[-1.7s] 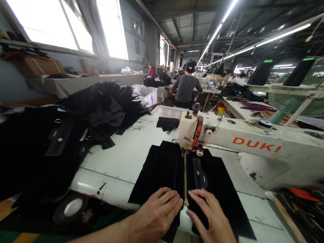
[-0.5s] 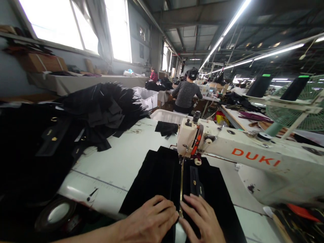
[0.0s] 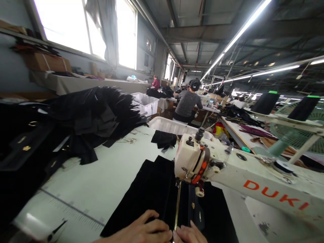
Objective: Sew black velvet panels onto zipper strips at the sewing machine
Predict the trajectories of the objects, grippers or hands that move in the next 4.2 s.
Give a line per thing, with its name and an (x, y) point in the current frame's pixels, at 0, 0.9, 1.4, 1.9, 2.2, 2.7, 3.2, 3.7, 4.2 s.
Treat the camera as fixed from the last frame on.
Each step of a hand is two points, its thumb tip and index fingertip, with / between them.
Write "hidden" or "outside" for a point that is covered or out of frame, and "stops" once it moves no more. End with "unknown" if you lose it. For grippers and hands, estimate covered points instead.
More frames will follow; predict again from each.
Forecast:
black velvet panels joined by a zipper: (174, 210) (171, 182) (171, 179) (172, 180) (172, 180) (170, 179) (171, 179) (171, 177) (171, 174)

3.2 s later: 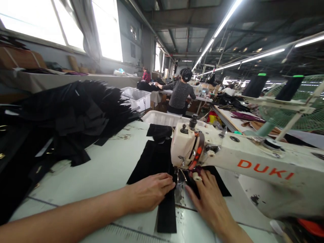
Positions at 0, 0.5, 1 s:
left hand: (168, 196)/(177, 186) (170, 192)/(176, 184) (169, 187)/(176, 179)
right hand: (186, 182)/(186, 173) (183, 189)/(176, 181) (182, 187)/(176, 178)

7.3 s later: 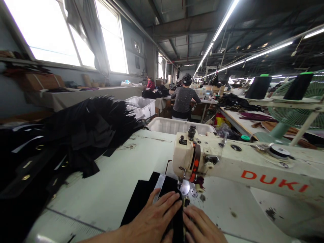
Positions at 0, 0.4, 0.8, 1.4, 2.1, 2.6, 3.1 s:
black zipper strip with gold teeth: (184, 221) (184, 223) (183, 217) (184, 214) (183, 211) (183, 212) outside
black velvet panel with leather tab: (152, 216) (153, 218) (152, 211) (155, 207) (154, 205) (153, 203) (147, 214)
left hand: (166, 228)/(184, 206) (172, 236)/(186, 205) (172, 235)/(183, 203) (175, 228)/(185, 195) (177, 223)/(184, 192) (174, 216)/(183, 190) outside
right hand: (189, 228)/(182, 216) (189, 217)/(183, 202) (188, 209)/(180, 199) (187, 204)/(180, 194) (189, 200)/(183, 188) (193, 195)/(185, 187) unknown

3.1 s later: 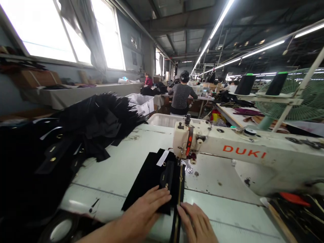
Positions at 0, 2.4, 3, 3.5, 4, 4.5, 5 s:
black zipper strip with gold teeth: (179, 199) (182, 187) (181, 184) (182, 186) (180, 192) (181, 187) (180, 181)
black velvet panel with leather tab: (153, 184) hidden (156, 172) (157, 176) (156, 176) (156, 175) (158, 167)

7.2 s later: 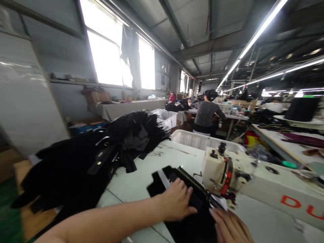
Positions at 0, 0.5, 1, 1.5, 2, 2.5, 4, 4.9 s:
black zipper strip with gold teeth: (197, 184) (201, 197) (206, 215) (213, 240) outside hidden (209, 233) (210, 228)
black velvet panel with leather tab: (182, 206) (198, 216) (220, 231) outside outside hidden outside (243, 234)
plain black velvet panel: hidden (124, 144) (137, 194) (167, 219) (168, 222) (175, 219) (178, 215) (180, 212)
left hand: (197, 212)/(194, 192) (133, 128)/(132, 124) (158, 172)/(154, 178) outside outside outside (204, 242)/(213, 221) outside/(212, 213)

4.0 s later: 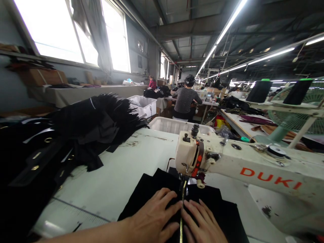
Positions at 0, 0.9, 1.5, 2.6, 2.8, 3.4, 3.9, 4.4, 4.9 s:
black zipper strip with gold teeth: (182, 216) (183, 211) (183, 210) (184, 207) (184, 206) (183, 208) (184, 204) (184, 201) (184, 222)
black velvet panel with leather tab: (213, 217) (212, 209) (213, 211) (212, 208) (212, 207) (212, 207) (212, 203) (211, 200) (220, 232)
plain black velvet panel: (151, 208) (154, 203) (154, 202) (154, 200) (154, 200) (153, 201) (156, 196) (156, 194) (150, 214)
left hand: (177, 227)/(186, 205) (178, 231)/(185, 196) (179, 235)/(185, 195) (179, 229)/(184, 197) (180, 227)/(185, 197) (179, 228)/(185, 198) (179, 219)/(186, 189) (178, 216)/(186, 187) outside/(184, 215)
right hand: (188, 221)/(180, 210) (191, 207)/(184, 195) (189, 207)/(183, 195) (189, 210)/(184, 198) (189, 209)/(183, 197) (188, 211)/(183, 199) (188, 203)/(183, 190) (188, 201)/(183, 188) (189, 238)/(186, 211)

